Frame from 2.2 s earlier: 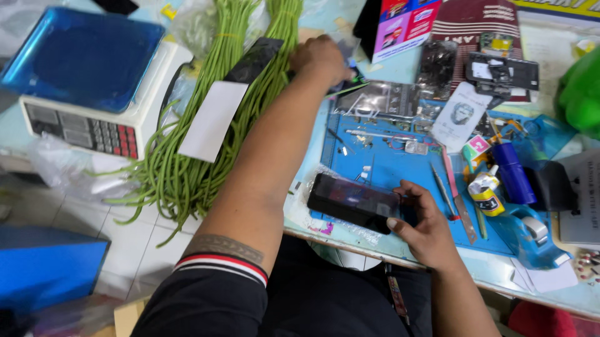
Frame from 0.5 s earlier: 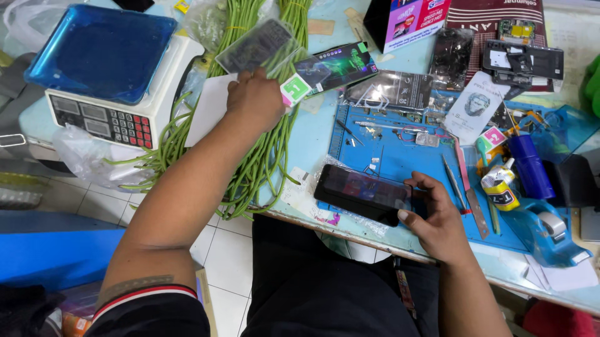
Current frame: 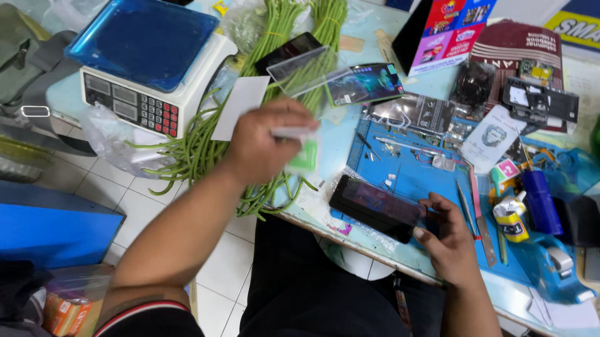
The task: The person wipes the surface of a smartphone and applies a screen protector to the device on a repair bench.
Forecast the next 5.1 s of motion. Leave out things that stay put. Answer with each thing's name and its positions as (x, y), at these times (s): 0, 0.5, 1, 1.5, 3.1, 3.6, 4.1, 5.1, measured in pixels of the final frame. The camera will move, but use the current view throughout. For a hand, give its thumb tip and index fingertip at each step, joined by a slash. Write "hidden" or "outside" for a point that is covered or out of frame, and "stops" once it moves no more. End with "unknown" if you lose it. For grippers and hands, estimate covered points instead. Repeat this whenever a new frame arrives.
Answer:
black-edged glass screen protector: (386, 205) (379, 208) (377, 209) (372, 217) (377, 222) (372, 212) (377, 214) (374, 209)
pink and green wipes packet: (301, 150) (288, 150) (275, 151) (263, 151) (276, 129) (283, 144) (289, 158) (289, 158)
left hand: (300, 142)/(317, 125) (321, 329)/(339, 321) outside/(346, 326) (255, 163)/(271, 136) (257, 125)/(255, 123) (270, 161)/(265, 153) (253, 155)/(256, 149) (347, 227)/(354, 215)
right hand: (417, 233)/(431, 198) (414, 236)/(423, 200) (411, 238)/(422, 202) (411, 241)/(416, 205) (411, 248)/(418, 210) (407, 241)/(420, 207) (407, 240)/(419, 202) (405, 235)/(415, 199)

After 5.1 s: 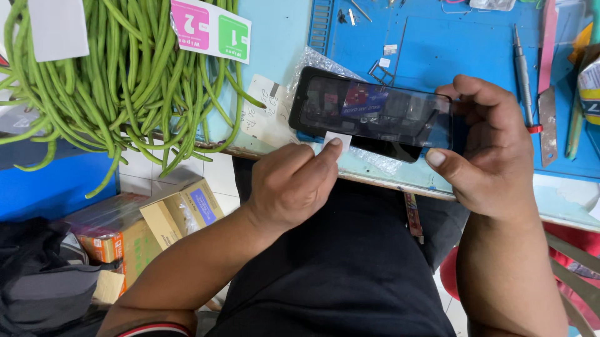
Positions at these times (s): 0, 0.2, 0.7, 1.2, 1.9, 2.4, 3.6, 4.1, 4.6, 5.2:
black-edged glass screen protector: (379, 111) (379, 113) (375, 114) (377, 114) (378, 116) (366, 118) (347, 111) (344, 115) (345, 110) (344, 105)
small white wipe: (337, 141) (338, 140) (340, 133) (356, 138) (340, 138) (356, 151) hidden hidden hidden hidden
left hand: (331, 153)/(339, 140) (336, 162)/(341, 138) (347, 161)/(344, 124) (357, 163)/(360, 135) (333, 154)/(344, 136) (353, 168)/(360, 150) (277, 126)/(280, 94) (298, 138)/(301, 58) (301, 132)/(302, 57) (296, 128)/(302, 61)
right hand: (430, 155)/(461, 83) (429, 155)/(461, 85) (425, 153)/(458, 82) (425, 154)/(457, 85) (426, 156)/(457, 88) (419, 158)/(450, 110) (393, 157)/(422, 103) (389, 157)/(413, 103) stops

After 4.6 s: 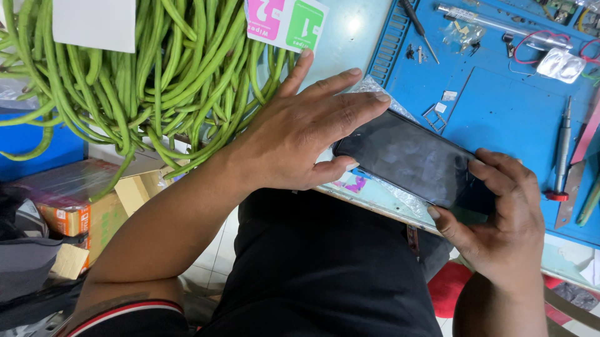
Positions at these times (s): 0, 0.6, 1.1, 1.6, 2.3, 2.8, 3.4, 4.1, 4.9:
right hand: (429, 210)/(480, 165) (433, 209)/(479, 168) (431, 202)/(477, 167) (433, 203)/(474, 170) (433, 202)/(473, 175) (432, 200)/(474, 169) (434, 208)/(481, 176) (427, 218)/(481, 180) (428, 207)/(480, 170)

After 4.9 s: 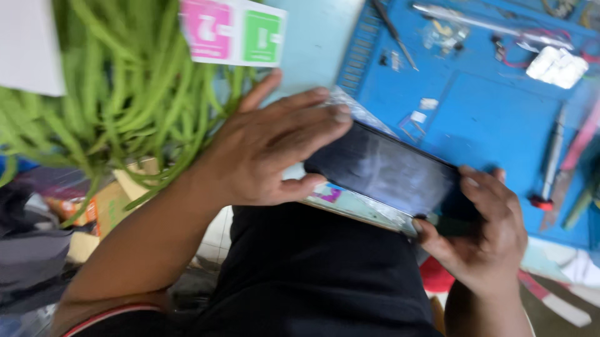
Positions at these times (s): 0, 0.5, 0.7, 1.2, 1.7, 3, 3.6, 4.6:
black-edged glass screen protector: (382, 169) (387, 165) (389, 164) (390, 167) (387, 165) (390, 161) (384, 166) (366, 181)
left hand: (323, 186)/(344, 126) (330, 179)/(353, 116) (331, 178)/(352, 115) (329, 179)/(354, 120) (330, 180)/(353, 117) (334, 178)/(355, 122) (342, 192)/(366, 129) (325, 202)/(353, 140)
right hand: (414, 221)/(473, 185) (414, 217)/(474, 182) (416, 218)/(475, 181) (418, 215)/(482, 181) (414, 216)/(473, 181) (418, 210)/(469, 182) (410, 215)/(463, 168) (371, 225)/(398, 148)

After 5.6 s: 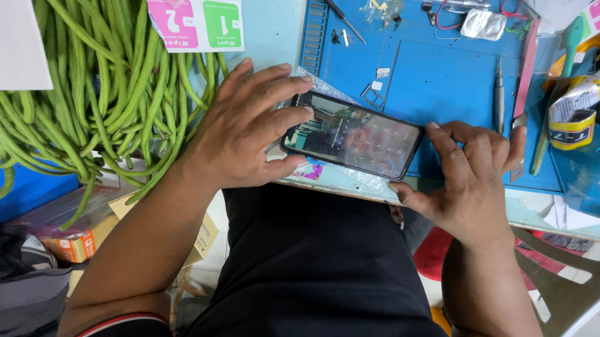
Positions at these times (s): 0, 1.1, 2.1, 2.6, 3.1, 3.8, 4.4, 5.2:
black-edged glass screen protector: (352, 137) (343, 138) stops
left hand: (300, 165)/(307, 114) (300, 165)/(308, 98) (301, 165)/(307, 94) (299, 166)/(307, 96) (298, 169)/(307, 100) (299, 161)/(301, 120) (299, 160)/(302, 121) (300, 161)/(302, 116)
right hand: (389, 184)/(434, 128) (381, 188)/(398, 107) (383, 191)/(389, 97) (383, 188)/(386, 98) (382, 192)/(384, 99) (386, 194)/(385, 107) (389, 196)/(386, 113) (382, 188)/(392, 114)

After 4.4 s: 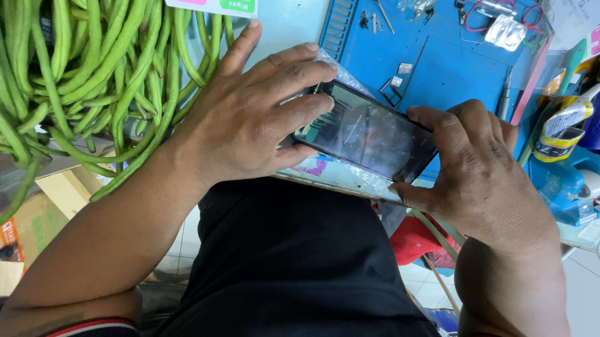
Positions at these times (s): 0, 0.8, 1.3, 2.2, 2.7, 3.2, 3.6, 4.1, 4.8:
left hand: (310, 154)/(323, 111) (310, 155)/(324, 105) (307, 155)/(333, 87) (309, 153)/(313, 115) (309, 151)/(316, 111) (311, 154)/(316, 108) (314, 151)/(319, 105) (315, 151)/(321, 106) (310, 154)/(308, 114)
right hand: (401, 199)/(417, 113) (398, 192)/(425, 116) (395, 198)/(434, 117) (398, 190)/(436, 133) (393, 182)/(433, 130) (396, 186)/(436, 133) (395, 186)/(432, 139) (395, 185)/(430, 141) (394, 184)/(425, 142)

